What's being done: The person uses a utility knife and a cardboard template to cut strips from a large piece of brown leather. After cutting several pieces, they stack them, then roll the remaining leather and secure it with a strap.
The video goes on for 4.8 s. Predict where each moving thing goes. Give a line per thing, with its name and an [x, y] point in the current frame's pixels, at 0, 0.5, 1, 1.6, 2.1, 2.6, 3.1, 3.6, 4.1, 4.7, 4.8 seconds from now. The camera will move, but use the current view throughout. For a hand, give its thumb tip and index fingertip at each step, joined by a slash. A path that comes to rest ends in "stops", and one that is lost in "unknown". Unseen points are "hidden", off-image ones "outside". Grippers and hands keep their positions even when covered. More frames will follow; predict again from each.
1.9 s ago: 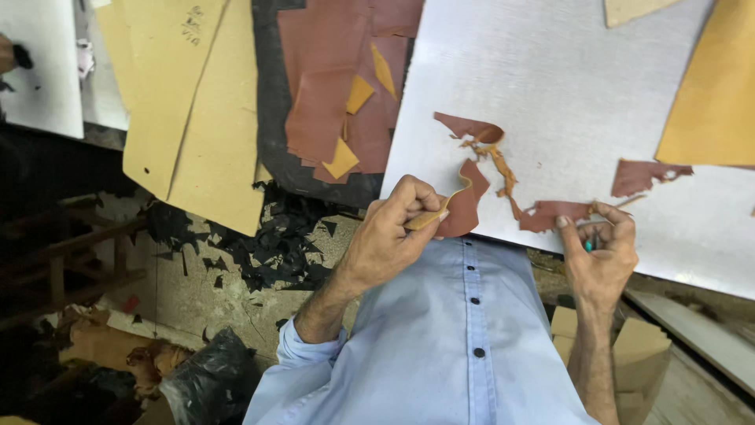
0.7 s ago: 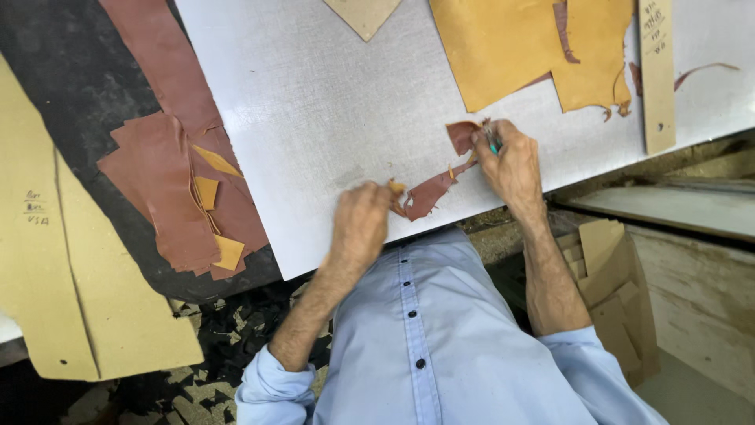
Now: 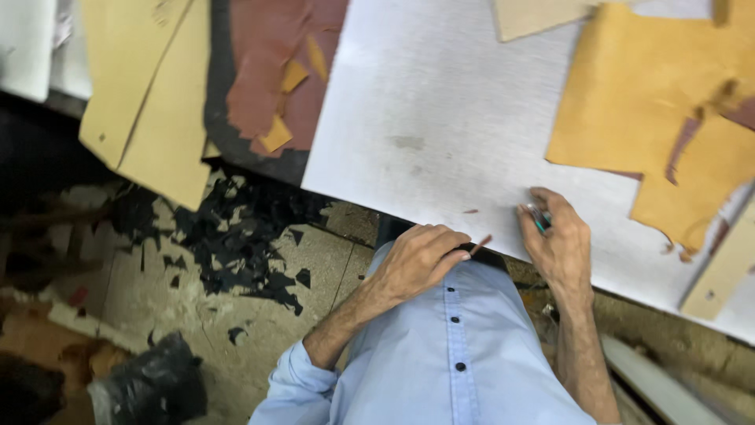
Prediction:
teal utility knife: [539, 221] [541, 215] [546, 154] stops
brown leather strip: hidden [280, 38] [272, 36] [405, 138] [370, 136] [370, 136] [370, 136] hidden hidden hidden hidden
brown leather strip: hidden hidden hidden [267, 68] [264, 52] [244, 77] [324, 149] [302, 108] [302, 108] [302, 108] hidden
brown leather strip: hidden hidden hidden hidden hidden hidden [123, 6] [123, 6] [172, 33] [317, 88] [355, 109]
left hand: [465, 258]/[463, 241] [304, 84]/[253, 54] [290, 81]/[276, 76] [376, 168]/[379, 145] [262, 85]/[246, 93] [249, 95]/[237, 98] [354, 185]/[368, 159] [296, 95]/[263, 78] [254, 70]/[260, 66] [318, 123]/[320, 112] [333, 141]/[336, 131]
right hand: [523, 209]/[538, 190] [531, 202]/[543, 195] [516, 173]/[538, 157] [459, 146]/[515, 116] [421, 170]/[431, 150] [364, 180]/[371, 154] [410, 152]/[425, 125] [463, 153]/[505, 131] [377, 140]/[385, 118] [415, 108]/[419, 107] [448, 126]/[452, 122]

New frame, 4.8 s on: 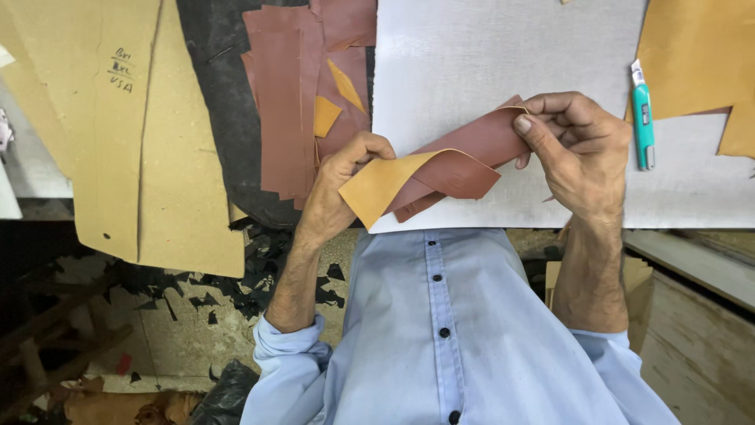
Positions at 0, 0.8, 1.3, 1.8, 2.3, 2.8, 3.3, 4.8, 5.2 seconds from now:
brown leather strip: [454, 153] [455, 198] [470, 161] [466, 154] [466, 154] hidden hidden hidden hidden
brown leather strip: [281, 104] [281, 104] [281, 104] [281, 104] [265, 93] [447, 165] [480, 162] [460, 164] [460, 164]
brown leather strip: hidden hidden hidden hidden hidden [283, 107] [283, 107] [281, 115] [284, 123]
left hand: [387, 169]/[388, 158] [421, 218]/[415, 202] [422, 190]/[409, 176] [329, 148]/[297, 138] [281, 135]/[266, 141] [446, 211]/[422, 182] [461, 205]/[453, 163] [262, 147]/[246, 143] [264, 161]/[257, 163]
right hand: [522, 118]/[524, 110] [464, 243]/[473, 174] [523, 141]/[526, 141] [529, 150]/[554, 140] [471, 168]/[479, 151] [496, 152]/[489, 116] [512, 146]/[518, 112] [455, 176]/[462, 159] [432, 193]/[436, 173]

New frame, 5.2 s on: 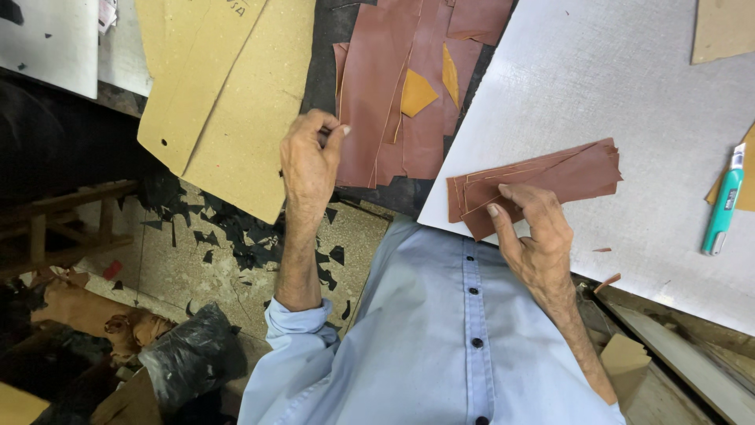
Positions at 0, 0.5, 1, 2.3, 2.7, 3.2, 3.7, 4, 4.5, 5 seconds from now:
brown leather strip: [372, 94] [533, 206] [539, 189] hidden hidden hidden hidden hidden hidden hidden
brown leather strip: [340, 71] [340, 71] [340, 71] [546, 191] [536, 194] [536, 194] [536, 194] [536, 194] hidden hidden
brown leather strip: hidden [386, 70] [386, 70] [386, 70] [386, 70] [311, 10] [508, 193] [556, 94] [558, 197] [553, 190]
brown leather strip with folded yellow end: hidden [416, 92] [416, 92] [416, 92] [416, 92] [392, 62] [473, 227] [546, 117] stops
left hand: [342, 124]/[335, 123] [489, 238]/[498, 201] [394, 130]/[370, 113] [495, 198]/[494, 179] [401, 73]/[364, 55] [380, 40]/[364, 36] [492, 204]/[487, 180] [487, 117]/[479, 87] [502, 230]/[499, 214] [508, 176]/[484, 153]
right hand: [492, 208]/[505, 190] [563, 193]/[571, 166] [595, 189]/[654, 173] [598, 177]/[631, 160] [590, 189]/[631, 174] [575, 171]/[594, 157] [545, 181]/[549, 170] [612, 111]/[633, 84] [585, 175]/[574, 164] [599, 147]/[634, 133]

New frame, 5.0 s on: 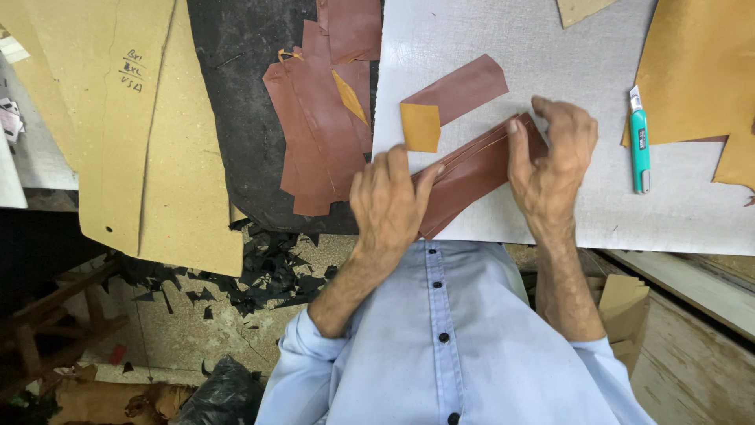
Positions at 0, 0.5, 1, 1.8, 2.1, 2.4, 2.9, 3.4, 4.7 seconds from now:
brown leather strip: [474, 177] [455, 188] hidden hidden hidden hidden hidden hidden hidden
brown leather strip with folded yellow end: [454, 96] [432, 105] [481, 187] [470, 181] stops
brown leather strip with ragged end: hidden [303, 130] [303, 130] [296, 141] [439, 224] [474, 203] [504, 148] [623, 79] [472, 12]
wide brown leather strip: hidden hidden hidden hidden hidden [333, 98] [329, 86] [273, 101] [507, 59]
wrinkled brown leather strip: hidden hidden hidden hidden [308, 135] [308, 135] [298, 103] [268, 157] [378, 99]
left hand: [436, 172]/[407, 157] [395, 163]/[373, 142] [436, 219]/[432, 205] [326, 152]/[314, 151] [445, 227]/[446, 194] [458, 223]/[453, 207] [333, 136]/[295, 129] [267, 141]/[267, 142] [378, 110]/[368, 100]
right hand: [510, 121]/[534, 102] [485, 99]/[499, 98] [519, 168]/[541, 149] [507, 177]/[525, 159] [489, 195]/[477, 177] [540, 164]/[549, 157] [570, 129]/[580, 124] [689, 106]/[651, 92] [532, 61]/[530, 55]

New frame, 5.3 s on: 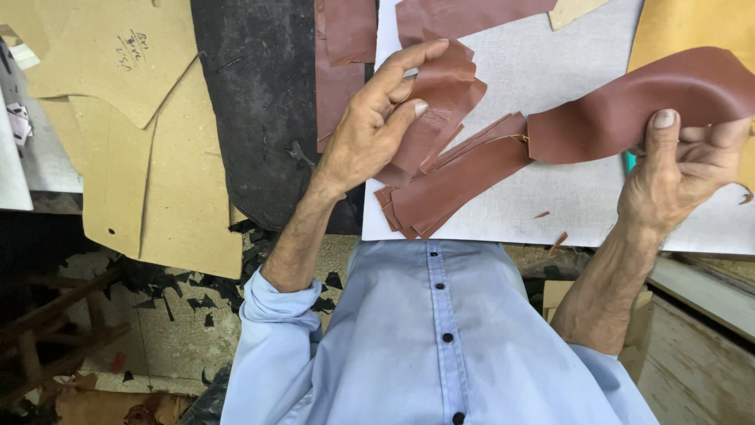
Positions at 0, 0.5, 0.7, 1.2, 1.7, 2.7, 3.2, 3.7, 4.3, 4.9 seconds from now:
wide brown leather strip: [637, 106] [647, 121] [641, 115] [637, 126] [567, 156] [465, 174] [459, 179] [478, 157] [492, 212] [305, 139]
wrinkled brown leather strip: [434, 106] [417, 103] stops
short brown leather strip: [339, 100] [339, 100] [355, 101] [314, 132] [303, 139] [303, 139] [303, 139] [303, 139] [303, 139] hidden
left hand: [414, 109]/[425, 49] [354, 93]/[323, 62] [349, 94]/[324, 88] [304, 160]/[266, 135] [478, 218]/[457, 206] [405, 220]/[388, 202] [420, 212]/[393, 177] [473, 212]/[459, 171] [473, 225]/[461, 178] [306, 186]/[284, 166]
right hand: [663, 114]/[693, 93] [681, 131]/[686, 132] [670, 131]/[665, 137] [713, 140]/[673, 133] [581, 164]/[597, 145] [512, 162]/[545, 129] [487, 162]/[508, 140] [487, 164]/[517, 132] [502, 214]/[516, 187] [332, 111]/[322, 71]

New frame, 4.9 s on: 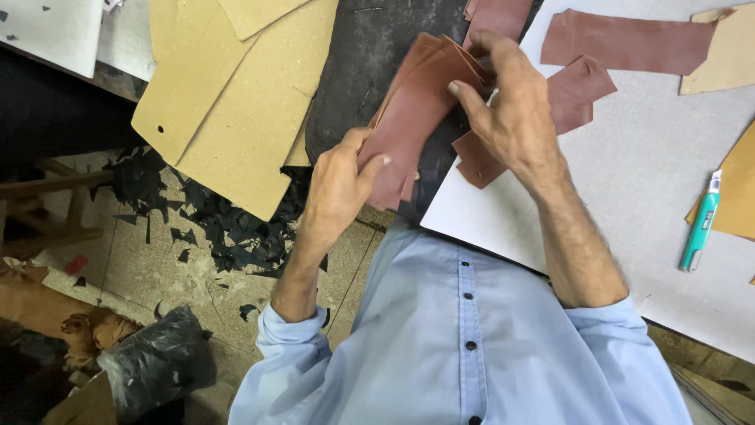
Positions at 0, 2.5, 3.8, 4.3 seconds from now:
wrinkled brown leather strip: [566, 100] [534, 127] [491, 150] [491, 150]
bundle of long brown leather strips: [499, 18] [499, 18] outside outside
left hand: [389, 158]/[375, 131] [546, 168]/[541, 151] outside outside
right hand: [459, 96]/[473, 53] outside [622, 54]/[616, 31] [747, 31]/outside

